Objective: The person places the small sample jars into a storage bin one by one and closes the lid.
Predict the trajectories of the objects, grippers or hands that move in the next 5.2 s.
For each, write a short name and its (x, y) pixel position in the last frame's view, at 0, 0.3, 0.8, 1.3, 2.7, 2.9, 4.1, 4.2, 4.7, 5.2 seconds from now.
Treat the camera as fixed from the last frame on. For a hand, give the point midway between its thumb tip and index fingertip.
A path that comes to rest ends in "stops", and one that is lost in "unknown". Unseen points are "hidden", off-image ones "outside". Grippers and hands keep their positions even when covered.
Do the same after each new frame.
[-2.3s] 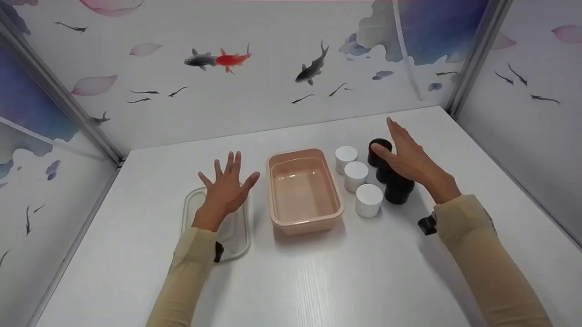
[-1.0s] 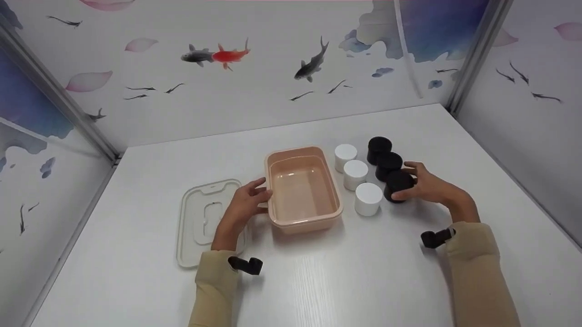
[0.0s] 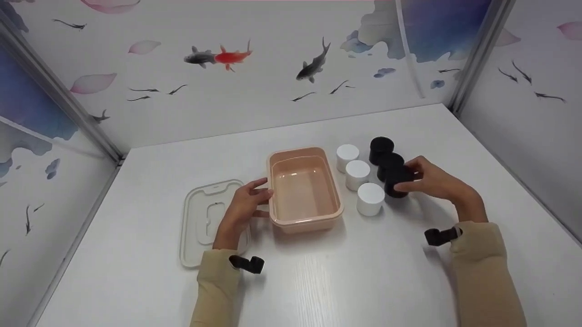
black sample jar: (398, 183) (396, 170) (378, 163) (349, 165) (295, 152) (293, 154) (288, 169) (288, 171) stops
right hand: (402, 177) (398, 167) (384, 154) (356, 158) (298, 149) (296, 150) (294, 169) (294, 170) (293, 173) (298, 165)

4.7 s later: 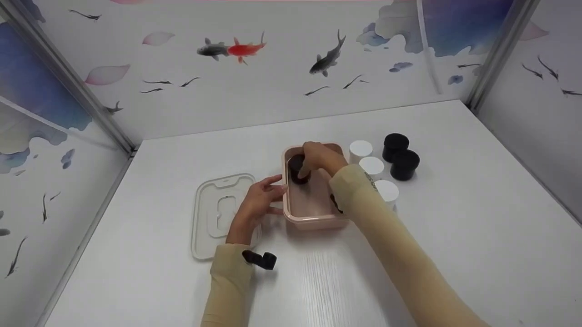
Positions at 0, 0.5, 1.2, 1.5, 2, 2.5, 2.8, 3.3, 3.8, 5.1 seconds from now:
black sample jar: (405, 164) (405, 164) (405, 164) (405, 164) (405, 164) (405, 164) (405, 164) (405, 164) (410, 166) (410, 152)
right hand: (304, 168) (311, 160) (327, 141) (344, 137) (383, 136) (401, 139) (409, 142) (411, 154) (410, 159) (405, 142)

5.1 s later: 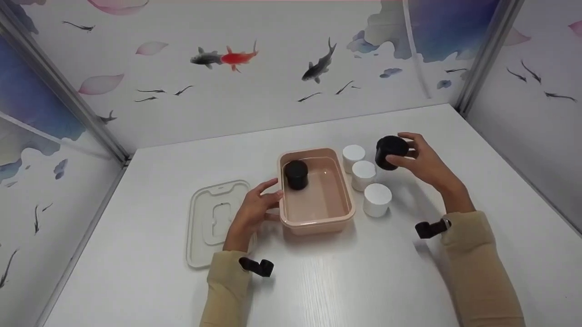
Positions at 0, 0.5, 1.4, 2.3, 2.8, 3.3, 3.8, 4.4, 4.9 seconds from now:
black sample jar: (391, 153) (375, 154) (334, 173) (306, 180) (297, 188) (297, 192) (299, 194) stops
right hand: (396, 146) (378, 149) (337, 171) (307, 180) (302, 187) (303, 190) (310, 188) (311, 172) (342, 152)

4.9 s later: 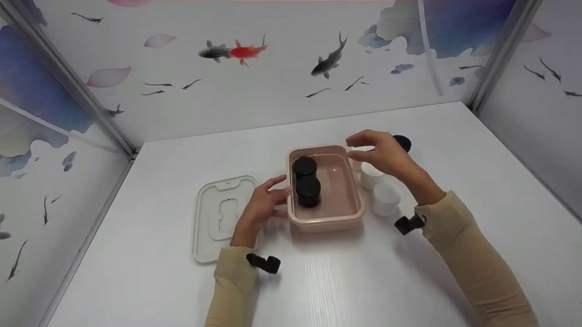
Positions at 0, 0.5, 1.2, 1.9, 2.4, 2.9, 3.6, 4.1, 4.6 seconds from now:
black sample jar: (401, 144) (401, 144) (401, 144) (401, 144) (398, 153) (398, 137) (387, 132) (367, 142) (346, 160)
right hand: (351, 150) (381, 135) (413, 129) (404, 145) (403, 148) (404, 132) (392, 127) (373, 136) (350, 156)

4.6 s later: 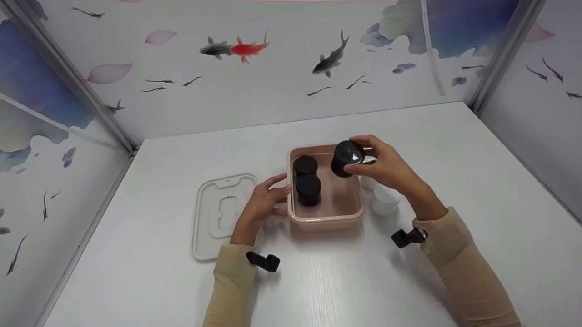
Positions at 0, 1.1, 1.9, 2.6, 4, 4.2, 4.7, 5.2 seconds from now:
black sample jar: (347, 158) (323, 193) (310, 202) stops
right hand: (351, 155) (325, 193) (315, 203) (315, 204) (376, 170) (378, 173) (385, 176) (387, 190)

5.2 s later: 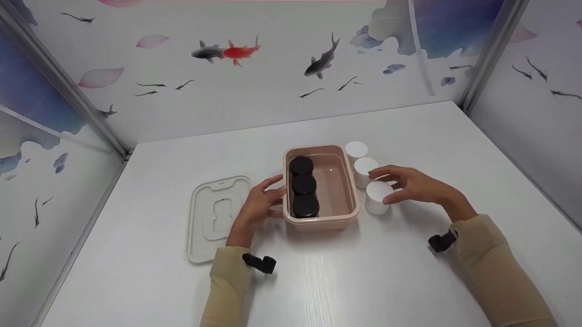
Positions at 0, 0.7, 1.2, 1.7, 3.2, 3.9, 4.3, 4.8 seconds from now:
white sample jar: (378, 197) (378, 198) (376, 190) (371, 179) (331, 158) (325, 160) (325, 164) (324, 168)
right hand: (379, 189) (380, 196) (377, 189) (371, 179) (332, 154) (329, 158) (329, 162) (327, 166)

